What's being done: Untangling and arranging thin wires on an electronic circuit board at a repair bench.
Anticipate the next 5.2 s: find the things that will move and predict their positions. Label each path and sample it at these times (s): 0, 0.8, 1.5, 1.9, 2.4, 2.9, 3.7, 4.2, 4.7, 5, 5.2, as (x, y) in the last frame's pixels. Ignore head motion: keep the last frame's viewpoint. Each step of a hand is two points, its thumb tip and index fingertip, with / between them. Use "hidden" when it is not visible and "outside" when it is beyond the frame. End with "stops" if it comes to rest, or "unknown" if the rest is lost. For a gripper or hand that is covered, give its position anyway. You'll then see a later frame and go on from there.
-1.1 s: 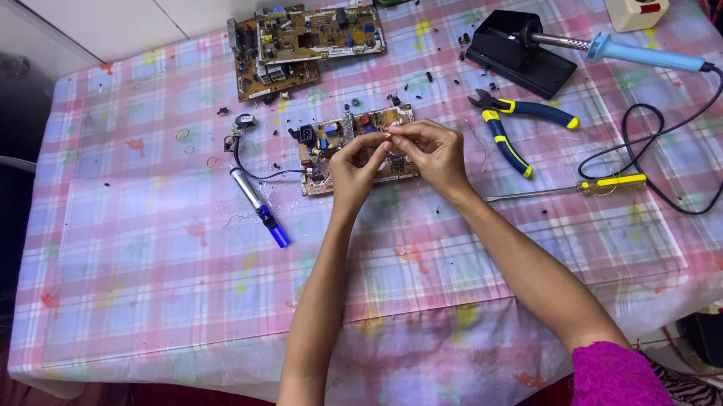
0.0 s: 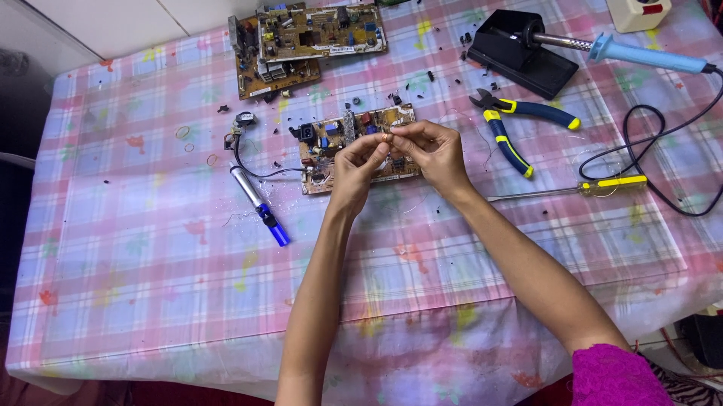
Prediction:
left hand: (391, 144)/(391, 135) (394, 145)/(392, 135) (384, 138)/(383, 130) (387, 138)/(391, 135) (395, 142)/(395, 136) (383, 135)/(387, 131) (384, 137)/(381, 131) (384, 141)/(387, 138) (405, 147)/(400, 137) (397, 146)/(394, 140) (380, 141)/(381, 136)

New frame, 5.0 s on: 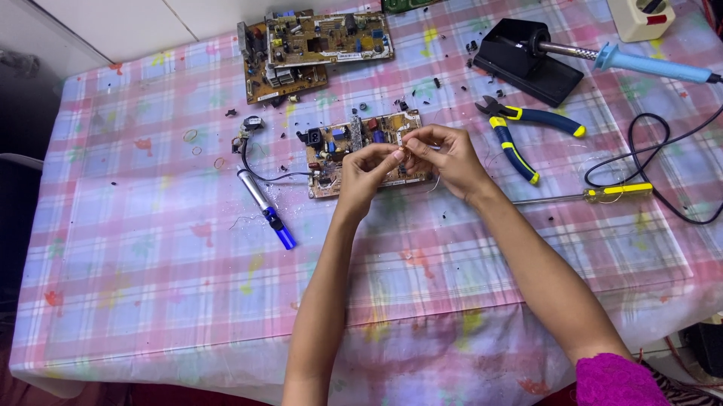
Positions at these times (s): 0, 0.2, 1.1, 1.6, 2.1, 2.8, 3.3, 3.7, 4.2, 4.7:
small coil with thin copper wire: (402, 148) (395, 146) (382, 141) (398, 141) (406, 145) (387, 138) (387, 137) (392, 144) (387, 139) (397, 142)
left hand: (405, 152)/(402, 146) (388, 147)/(389, 142) (379, 139)/(374, 133) (399, 146)/(396, 139) (408, 154)/(405, 148) (384, 141)/(382, 135) (387, 142)/(386, 138) (392, 145)/(392, 141) (384, 139)/(381, 134) (399, 148)/(396, 143)
right hand: (409, 141)/(405, 139) (403, 144)/(402, 144) (392, 158)/(387, 157) (405, 141)/(403, 140) (410, 138)/(408, 136) (394, 154)/(390, 139) (398, 156)/(394, 133) (394, 158)/(393, 153) (399, 157)/(391, 144) (401, 149)/(399, 136)

